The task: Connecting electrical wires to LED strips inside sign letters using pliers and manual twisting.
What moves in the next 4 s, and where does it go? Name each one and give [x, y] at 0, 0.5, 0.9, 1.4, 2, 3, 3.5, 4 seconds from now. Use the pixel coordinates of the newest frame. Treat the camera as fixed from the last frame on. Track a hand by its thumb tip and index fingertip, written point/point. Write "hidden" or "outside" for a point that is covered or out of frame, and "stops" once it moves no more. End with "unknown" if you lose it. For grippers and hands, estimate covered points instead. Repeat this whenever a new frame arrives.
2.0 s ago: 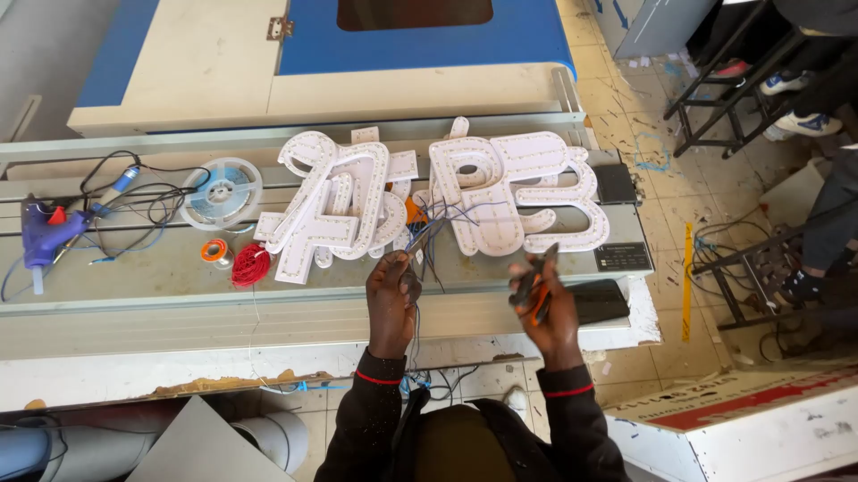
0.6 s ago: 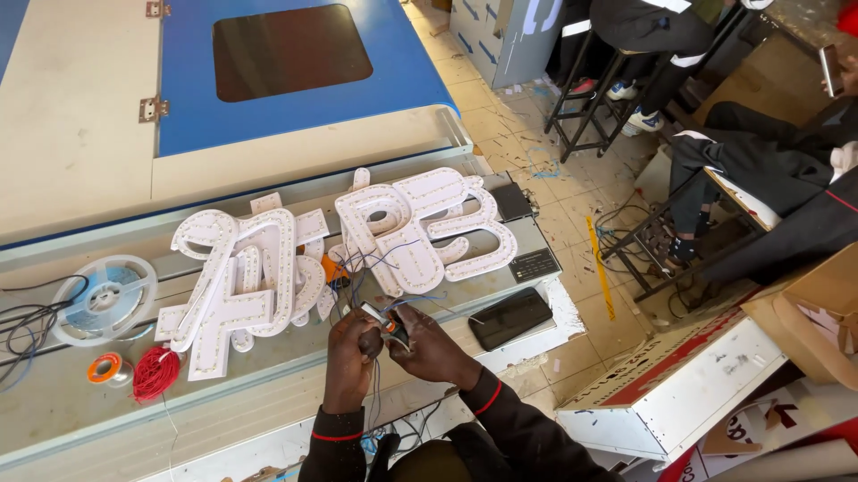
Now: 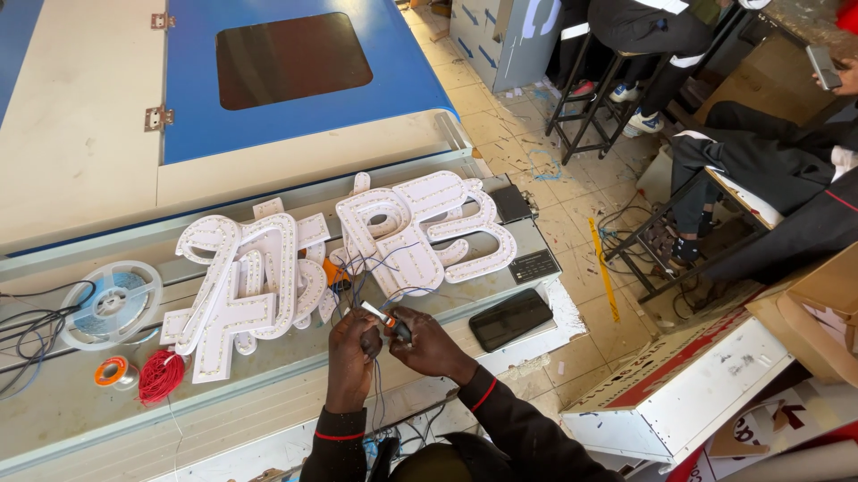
orange and black pliers: [391, 323] [393, 281] [396, 272] [389, 284] [389, 300] [400, 315] [403, 324] [462, 283]
long thin blue wire: [374, 343] [354, 320] [358, 329] [354, 326] [352, 328] [379, 335] [382, 345] [385, 347]
left hand: [373, 319]/[371, 326] [353, 302]/[357, 307] [354, 311]/[358, 313] [349, 311]/[354, 312] [342, 313]/[348, 313] [384, 332]/[388, 339] [385, 343]/[391, 348] [381, 352]/[392, 351]
right hand: [392, 341]/[381, 324] [393, 294]/[391, 274] [389, 278]/[387, 286] [387, 300]/[381, 293] [395, 315]/[380, 266] [384, 329]/[384, 288] [386, 337]/[379, 299] [440, 294]/[450, 267]

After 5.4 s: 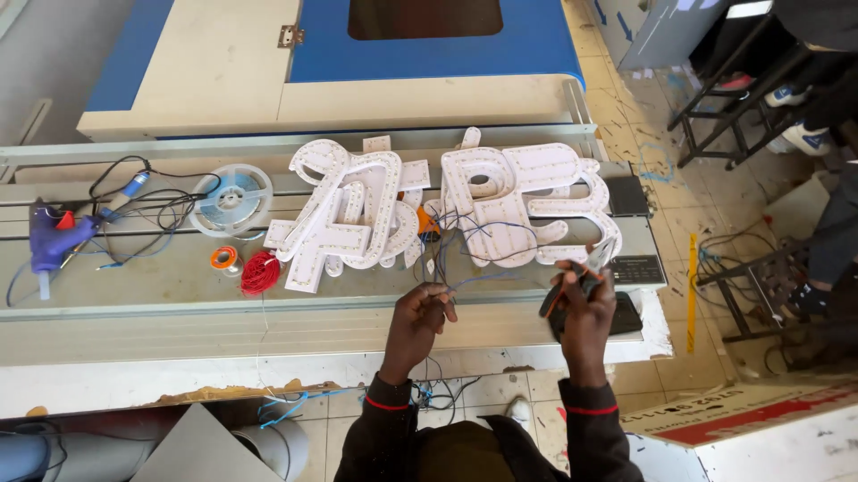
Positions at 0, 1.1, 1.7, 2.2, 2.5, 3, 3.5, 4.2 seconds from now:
orange and black pliers: [585, 272] [468, 300] [458, 304] [467, 298] [467, 297] [459, 309] [468, 306] [472, 316]
long thin blue wire: [449, 291] [445, 286] [434, 297] [442, 288] [444, 299] [442, 295] [424, 270] [416, 260]
left hand: [440, 300]/[452, 291] [440, 283]/[432, 260] [443, 290]/[434, 245] [450, 286]/[444, 249] [446, 289]/[459, 266] [449, 282]/[459, 287] [414, 253]/[426, 247] [393, 243]/[392, 239]
right hand: [569, 272]/[570, 264] [460, 313]/[455, 279] [453, 322]/[449, 287] [469, 311]/[464, 284] [468, 307]/[467, 287] [468, 319]/[462, 298] [474, 317]/[471, 301] [472, 329]/[465, 317]

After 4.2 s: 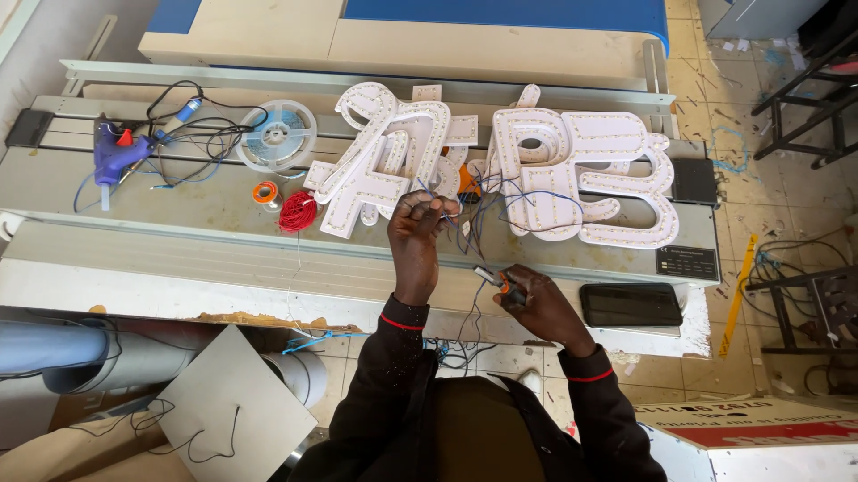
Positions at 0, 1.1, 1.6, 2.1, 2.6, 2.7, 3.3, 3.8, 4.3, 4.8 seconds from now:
orange and black pliers: [504, 287] [495, 253] [496, 229] [497, 231] [502, 232] [502, 227] [488, 216] [482, 227] [484, 235] [507, 233]
long thin blue wire: [456, 221] [457, 245] [462, 232] [473, 232] [473, 223] [473, 222] [469, 219] [459, 228] [464, 234] [483, 224]
left hand: [435, 200]/[435, 196] [459, 234]/[467, 244] [466, 223]/[474, 212] [482, 220]/[491, 228] [484, 216]/[491, 228] [482, 215]/[490, 221] [467, 210]/[471, 205] [465, 212]/[473, 213] [468, 225]/[472, 224] [489, 221]/[487, 216]
right hand: [502, 299]/[496, 286] [483, 265]/[491, 262] [488, 249]/[483, 256] [486, 245]/[475, 228] [490, 242]/[492, 234] [489, 244]/[492, 235] [494, 237]/[492, 210] [471, 251]/[477, 222] [473, 252]/[481, 218] [500, 251]/[489, 240]

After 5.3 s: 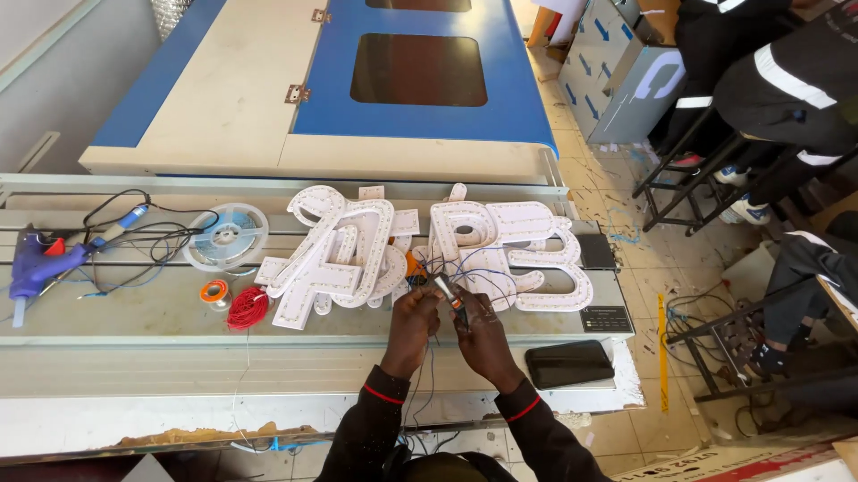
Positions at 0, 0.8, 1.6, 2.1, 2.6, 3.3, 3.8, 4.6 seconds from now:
long thin blue wire: [433, 300] [423, 308] [428, 288] [424, 297] [422, 308] stops
left hand: [439, 295]/[448, 295] [434, 298]/[418, 305] [433, 285]/[431, 280] [424, 300]/[427, 296] [428, 306]/[434, 303] [425, 304]/[431, 302] [426, 298]/[432, 298] [429, 305]/[428, 311]
right hand: [455, 312]/[452, 285] [445, 311]/[435, 286] [448, 304]/[435, 289] [439, 314]/[426, 300] [445, 341]/[435, 319] [447, 335]/[434, 331] [445, 332]/[434, 309] [450, 323]/[443, 296]

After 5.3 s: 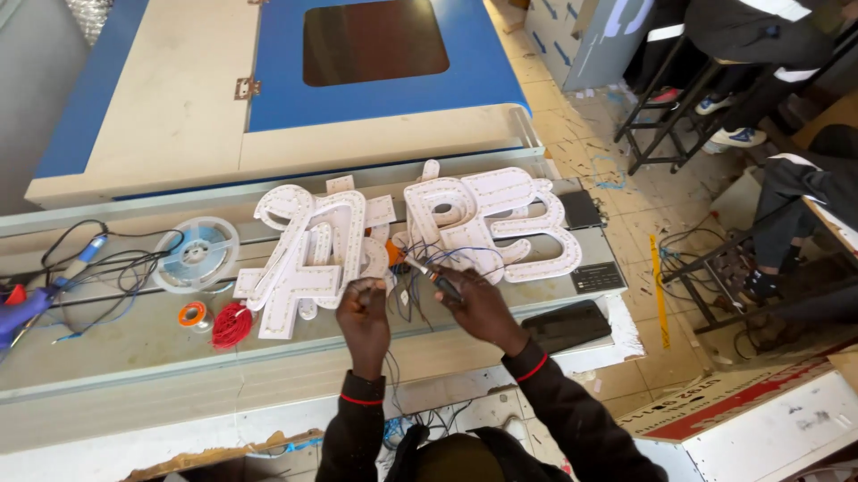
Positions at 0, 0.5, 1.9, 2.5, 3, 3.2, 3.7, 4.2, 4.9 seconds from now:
orange and black pliers: [434, 276] [432, 262] [461, 305] [457, 318] [547, 284] [564, 255] [563, 256] [508, 253] [454, 311]
long thin blue wire: [379, 292] [373, 316] [396, 314] [417, 332] [456, 336] [474, 334] [443, 318] [409, 334] [400, 296]
left hand: [377, 286]/[380, 285] [375, 306]/[378, 306] [395, 300]/[397, 302] [421, 331]/[423, 333] [452, 338]/[456, 351] [465, 341]/[477, 338] [437, 321]/[448, 316] [413, 327]/[421, 325] [391, 289]/[394, 281]
right hand: [434, 294]/[434, 271] [447, 282]/[431, 272] [475, 312]/[455, 285] [424, 334]/[429, 302] [514, 285]/[522, 270] [535, 258]/[540, 244] [540, 258]/[548, 235] [496, 247]/[495, 230] [443, 330]/[431, 303]

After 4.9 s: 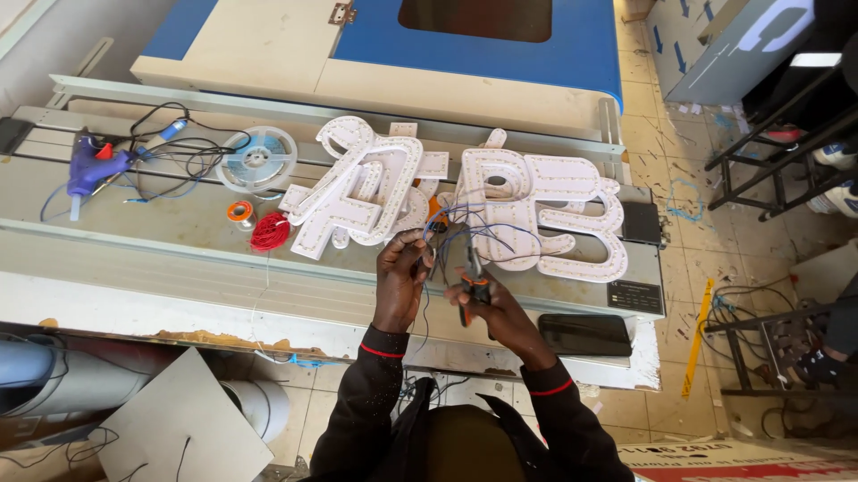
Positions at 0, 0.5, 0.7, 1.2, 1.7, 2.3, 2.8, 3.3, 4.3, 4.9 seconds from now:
orange and black pliers: [476, 283] [488, 258] [478, 255] [510, 245] [470, 286] [452, 280] [458, 278] [455, 253] [452, 212] [456, 221]
long thin blue wire: [428, 252] [439, 267] [431, 272] [443, 281] [418, 268] [438, 277] [443, 268] [439, 246] [420, 239] [391, 249]
left hand: [422, 242]/[426, 236] [443, 267]/[444, 242] [436, 273]/[436, 247] [442, 283]/[455, 285] [414, 263]/[425, 264] [438, 274]/[443, 286] [446, 269]/[447, 280] [441, 246]/[434, 265] [417, 225]/[421, 230] [387, 244]/[396, 238]
right hand: [459, 297]/[456, 268] [460, 259]/[466, 242] [450, 258]/[456, 243] [471, 248]/[483, 231] [454, 292]/[455, 265] [449, 295]/[458, 264] [450, 286]/[458, 264] [451, 266]/[456, 250] [445, 223]/[451, 194] [433, 225]/[449, 199]

